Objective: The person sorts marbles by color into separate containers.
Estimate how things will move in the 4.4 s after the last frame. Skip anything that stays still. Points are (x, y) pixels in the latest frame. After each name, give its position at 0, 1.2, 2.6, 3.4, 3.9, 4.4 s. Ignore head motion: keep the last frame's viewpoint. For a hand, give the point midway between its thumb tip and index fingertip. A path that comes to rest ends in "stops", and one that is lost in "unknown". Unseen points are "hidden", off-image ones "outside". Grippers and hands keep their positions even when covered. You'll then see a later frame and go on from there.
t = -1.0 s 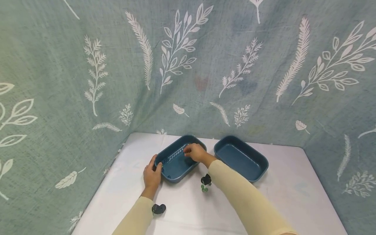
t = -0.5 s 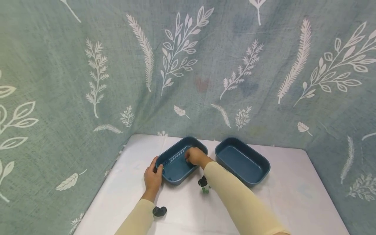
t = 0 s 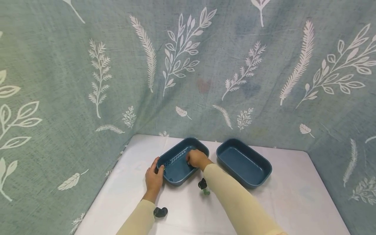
left hand: (154, 161) (154, 160) (154, 160) (153, 156) (160, 154) (185, 162)
right hand: (181, 161) (187, 156) (233, 171) (263, 175) (267, 173) (266, 168)

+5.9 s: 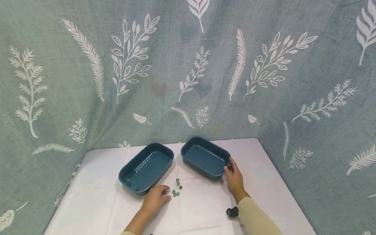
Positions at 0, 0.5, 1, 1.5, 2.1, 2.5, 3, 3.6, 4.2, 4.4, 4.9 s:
green glass marble: (174, 191) (174, 191) (174, 191) (173, 190) (177, 182) (181, 174) (189, 163) (198, 158) (201, 157) stops
left hand: (163, 193) (167, 193) (169, 192) (168, 190) (172, 181) (176, 175) (184, 164) (193, 159) stops

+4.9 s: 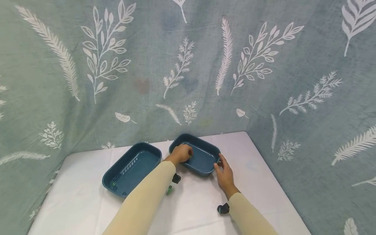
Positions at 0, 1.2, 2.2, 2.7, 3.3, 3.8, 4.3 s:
green glass marble: (190, 157) hidden (176, 164) stops
left hand: (184, 156) (185, 155) (172, 171) (165, 176) (161, 180) stops

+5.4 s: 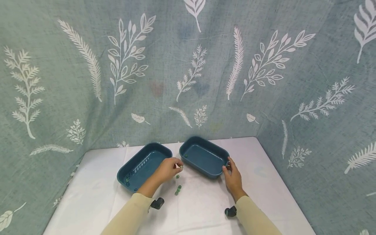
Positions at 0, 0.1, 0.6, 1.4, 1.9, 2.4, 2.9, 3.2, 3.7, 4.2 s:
green glass marble: (181, 166) (182, 166) (189, 161) (196, 158) (201, 158) (203, 161) (204, 162) (204, 162) hidden hidden
left hand: (176, 167) (177, 166) (184, 160) (191, 158) (196, 159) (198, 160) stops

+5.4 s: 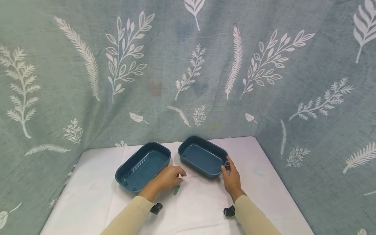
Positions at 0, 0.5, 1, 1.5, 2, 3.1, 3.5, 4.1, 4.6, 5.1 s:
green glass marble: (175, 193) (175, 193) (175, 193) (174, 192) (175, 189) (185, 168) (189, 162) (193, 157) (196, 157) (195, 159)
left hand: (178, 178) (172, 188) (169, 193) (170, 193) (171, 190) (180, 170) (185, 163) (189, 159) stops

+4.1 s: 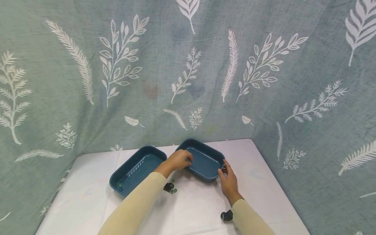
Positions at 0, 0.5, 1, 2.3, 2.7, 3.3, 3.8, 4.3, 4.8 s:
left hand: (185, 163) (187, 161) (186, 162) (187, 160) (182, 165) (176, 179) (170, 187) (165, 191) (166, 193)

